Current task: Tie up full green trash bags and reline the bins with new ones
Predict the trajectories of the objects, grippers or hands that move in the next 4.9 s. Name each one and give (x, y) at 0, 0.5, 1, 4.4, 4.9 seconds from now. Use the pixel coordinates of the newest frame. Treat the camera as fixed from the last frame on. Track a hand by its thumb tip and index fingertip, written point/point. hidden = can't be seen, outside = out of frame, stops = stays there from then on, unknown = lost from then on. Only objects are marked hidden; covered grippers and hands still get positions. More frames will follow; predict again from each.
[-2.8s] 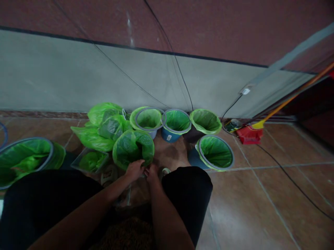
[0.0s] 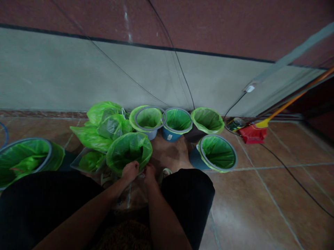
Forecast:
left hand: (137, 166)/(138, 169) (137, 172)/(140, 168) (118, 174)/(125, 169) unknown
right hand: (143, 165)/(143, 164) (151, 160)/(151, 159) (148, 160)/(147, 161) (144, 161)/(144, 160) (154, 158)/(153, 157)

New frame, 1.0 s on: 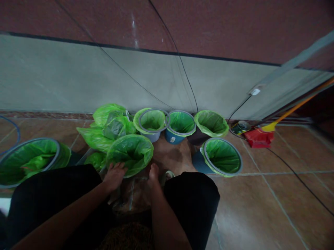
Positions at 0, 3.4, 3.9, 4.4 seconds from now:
right hand: (152, 162)/(151, 163) (147, 163)/(148, 161) (158, 160)/(157, 158) unknown

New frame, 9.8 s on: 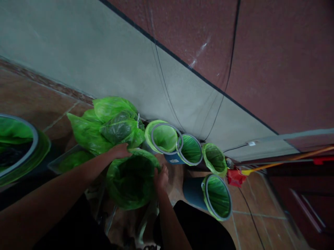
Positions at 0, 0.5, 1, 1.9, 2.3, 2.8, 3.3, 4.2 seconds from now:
right hand: (157, 168)/(161, 163) (144, 154)/(140, 150) (144, 154)/(143, 149) (149, 155)/(150, 148) (157, 164)/(157, 161) (155, 158)/(158, 154) (153, 162)/(153, 159) (154, 153)/(153, 151)

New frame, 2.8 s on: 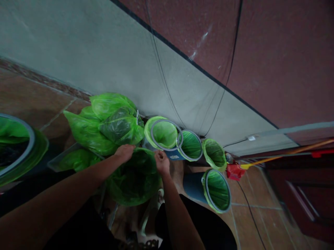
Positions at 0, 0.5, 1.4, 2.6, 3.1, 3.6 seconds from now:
grey plastic bin rim ring: (166, 135) (166, 135) (166, 135) hidden (162, 144) (139, 170)
right hand: (156, 155)/(158, 151) (153, 159)/(153, 156) (154, 150)/(153, 148) unknown

